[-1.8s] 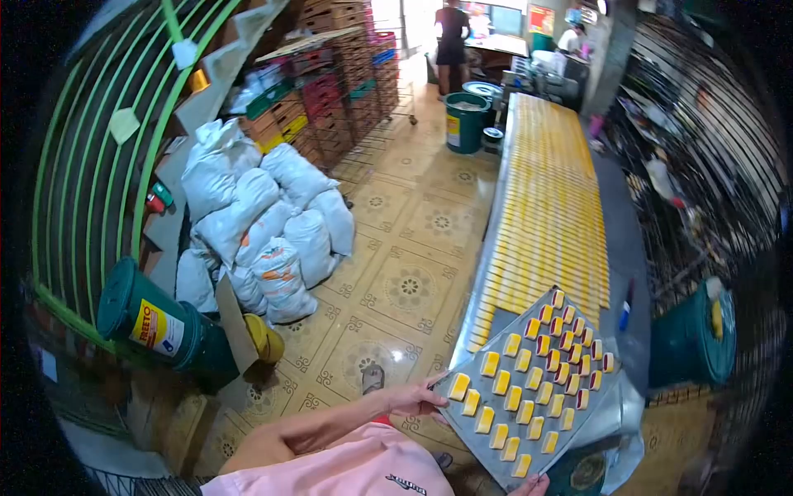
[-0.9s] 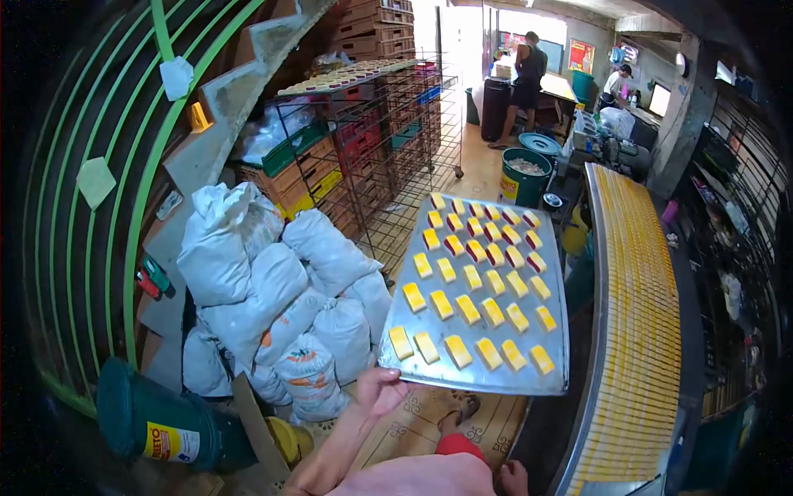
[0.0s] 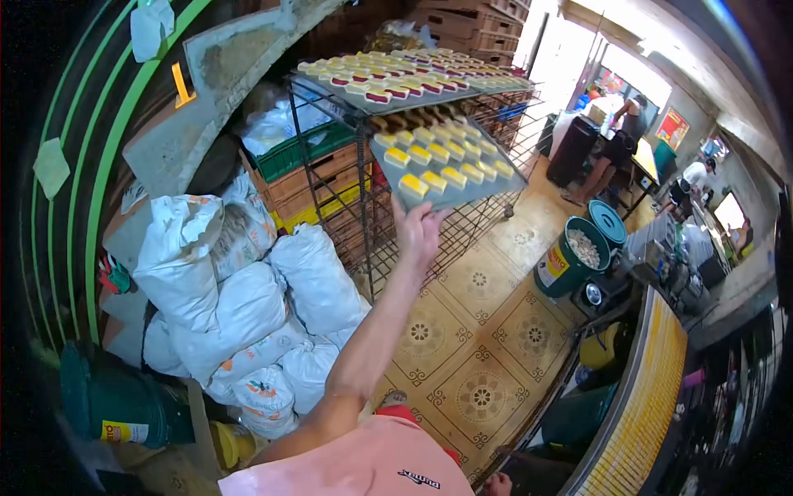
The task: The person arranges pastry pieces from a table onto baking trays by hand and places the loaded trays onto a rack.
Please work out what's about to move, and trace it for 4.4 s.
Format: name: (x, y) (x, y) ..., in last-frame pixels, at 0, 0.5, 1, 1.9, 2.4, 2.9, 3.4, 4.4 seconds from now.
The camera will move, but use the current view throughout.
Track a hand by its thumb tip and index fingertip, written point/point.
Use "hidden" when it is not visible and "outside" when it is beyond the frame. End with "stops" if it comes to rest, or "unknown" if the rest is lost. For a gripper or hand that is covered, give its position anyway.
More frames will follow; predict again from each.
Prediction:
metal baking tray: (444, 159) (395, 129) hidden hidden hidden hidden hidden hidden
left hand: (430, 205)/(403, 178) (402, 170)/(401, 165) (464, 454)/(466, 453) outside outside outside outside unknown
right hand: (495, 472)/(494, 470) (465, 475)/(471, 471) (447, 491)/(448, 489) outside outside outside outside unknown

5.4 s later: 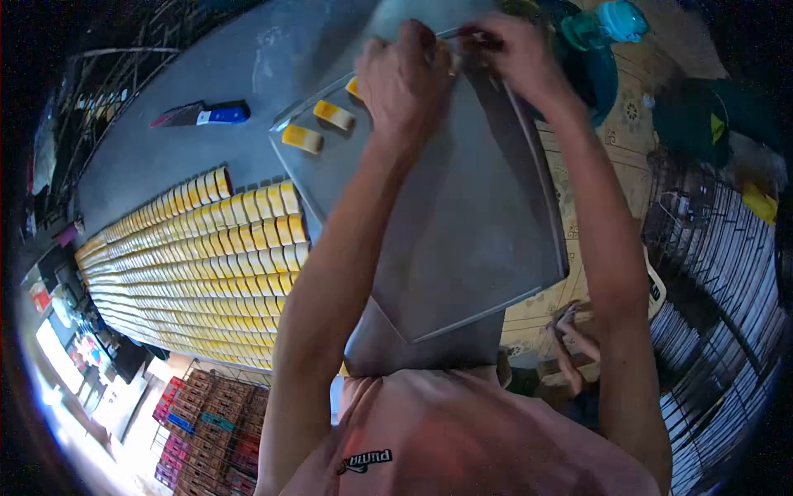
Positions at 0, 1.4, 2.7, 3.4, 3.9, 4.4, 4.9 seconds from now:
bunch of yellow pastry pieces: (384, 81) (458, 183) stops
bunch of yellow pastry pieces: (202, 190) (202, 190) (300, 284) (390, 281) (418, 267) (453, 260) (510, 223)
left hand: (443, 51)/(419, 39) (175, 229)/(176, 216) (291, 300)/(294, 276) (389, 297)/(375, 268) (421, 287)/(407, 258) (453, 278)/(442, 251) (504, 243)/(496, 224)
right hand: (472, 42)/(466, 24) (284, 295)/(282, 265) (377, 275)/(384, 259) (402, 238)/(394, 223) (432, 238)/(424, 222) (474, 234)/(469, 214) (535, 224)/(539, 207)

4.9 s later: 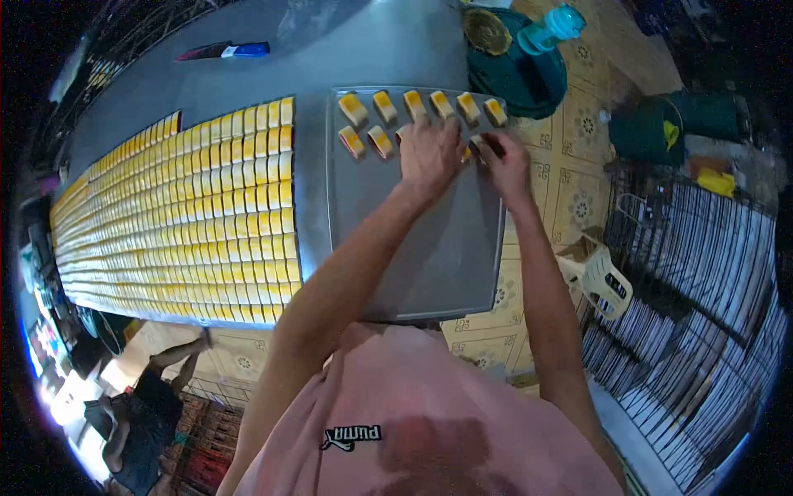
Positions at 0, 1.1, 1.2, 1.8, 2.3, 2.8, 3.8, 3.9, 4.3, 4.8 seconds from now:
bunch of yellow pastry pieces: (468, 149) (417, 144) stops
bunch of yellow pastry pieces: (263, 117) (274, 118) (284, 116) (302, 232) (358, 225) (382, 215) (426, 210) (442, 219) (466, 182) (415, 182)
left hand: (464, 148)/(456, 130) (251, 114)/(249, 101) (263, 110)/(259, 98) (294, 235)/(293, 218) (358, 224)/(344, 211) (381, 222)/(370, 206) (423, 218)/(413, 200) (441, 221)/(435, 201) (457, 180)/(446, 163) (219, 143)/(221, 140)
right hand: (489, 143)/(492, 131) (288, 110)/(292, 96) (290, 111)/(296, 95) (362, 194)/(362, 176) (387, 190)/(380, 175) (404, 185)/(395, 169) (443, 196)/(440, 179) (452, 220)/(445, 205) (493, 182)/(493, 168) (299, 197)/(301, 179)

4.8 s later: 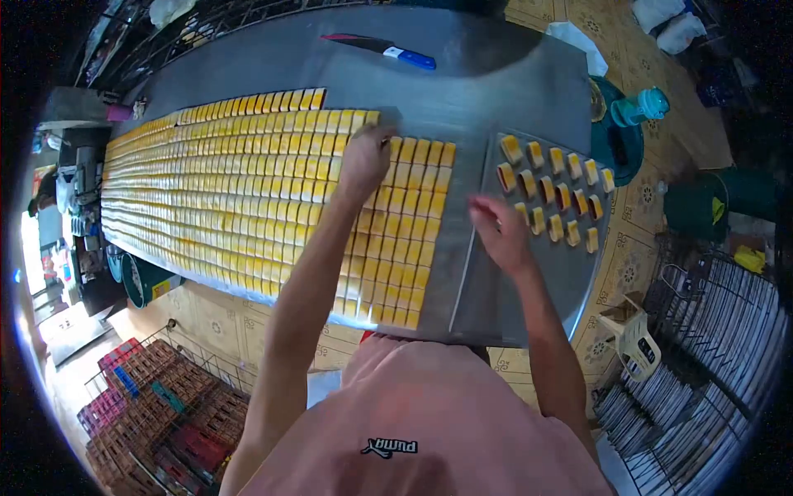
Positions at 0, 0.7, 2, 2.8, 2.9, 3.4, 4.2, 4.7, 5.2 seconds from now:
bunch of yellow pastry pieces: (419, 151) (438, 153) (505, 276) (529, 284) (539, 286) (573, 266) (541, 255) stops
bunch of yellow pastry pieces: hidden hidden (405, 172) (405, 172) (405, 172) (405, 172) (405, 172) (437, 176) (455, 300)
left hand: (391, 136)/(390, 133) (429, 150)/(421, 134) (509, 285)/(497, 263) (532, 288)/(524, 271) (546, 289)/(539, 273) (575, 260)/(572, 252) (376, 165)/(374, 160) (429, 183)/(424, 166) (463, 307)/(458, 286)
right hand: (474, 212)/(474, 197) (452, 158)/(456, 146) (525, 270)/(523, 252) (552, 258)/(552, 246) (560, 267)/(562, 252) (588, 268)/(589, 257) (414, 163)/(413, 149) (451, 185)/(456, 171) (522, 280)/(527, 266)

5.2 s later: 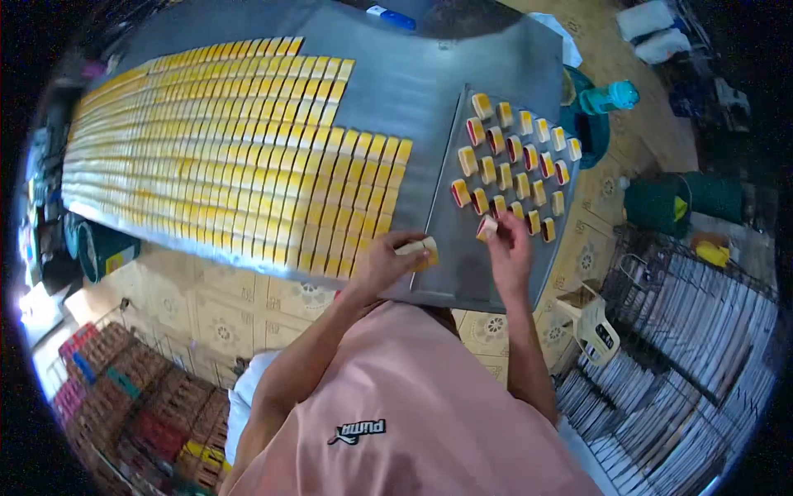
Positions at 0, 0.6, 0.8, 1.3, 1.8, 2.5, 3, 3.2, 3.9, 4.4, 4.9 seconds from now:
bunch of yellow pastry pieces: (419, 252) (442, 260) (455, 259) (476, 263) (499, 271) (498, 242) stops
bunch of yellow pastry pieces: (372, 145) (372, 145) (372, 145) (372, 145) (372, 145) (372, 145) (372, 145) (380, 149) (405, 279) (442, 291) (451, 293)
left hand: (428, 256)/(422, 236) (453, 263)/(441, 248) (462, 265)/(450, 244) (480, 269)/(473, 252) (498, 273)/(493, 256) (478, 243)/(474, 231) (337, 132)/(338, 128) (363, 146)/(359, 135) (409, 282)/(401, 266) (448, 295)/(439, 280) (458, 297)/(450, 285)
right hand: (490, 229)/(495, 215) (483, 245)/(481, 233) (480, 243)/(476, 226) (498, 251)/(497, 236) (521, 264)/(519, 248) (523, 273)/(524, 261) (369, 136)/(368, 120) (386, 148)/(384, 129) (474, 272)/(478, 256) (476, 290)/(474, 278) (492, 284)/(491, 272)

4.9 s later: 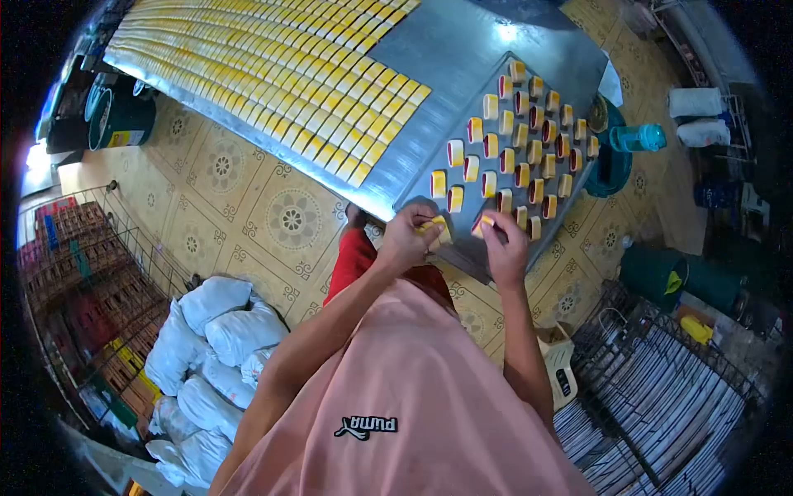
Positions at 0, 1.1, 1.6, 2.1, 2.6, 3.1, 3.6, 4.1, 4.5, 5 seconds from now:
metal baking tray: (511, 167) (511, 167) (506, 171) (503, 163) (464, 145) (153, 204) (58, 287) hidden hidden hidden
bunch of yellow pastry pieces: (434, 232) (513, 255) (478, 222) hidden hidden hidden hidden hidden hidden hidden
left hand: (442, 230)/(438, 216) (511, 253)/(511, 240) (415, 182)/(412, 172) (415, 161)/(412, 155) (328, 207)/(340, 194) (132, 357)/(127, 326) (85, 362)/(80, 341) unknown
right hand: (482, 228)/(484, 214) (531, 265)/(537, 255) (522, 271)/(540, 256) (537, 257)/(538, 250) (551, 250)/(546, 249) (175, 220)/(190, 219) (239, 188)/(240, 188) (167, 129)/(169, 130) (143, 165)/(146, 163) (159, 184)/(163, 182)

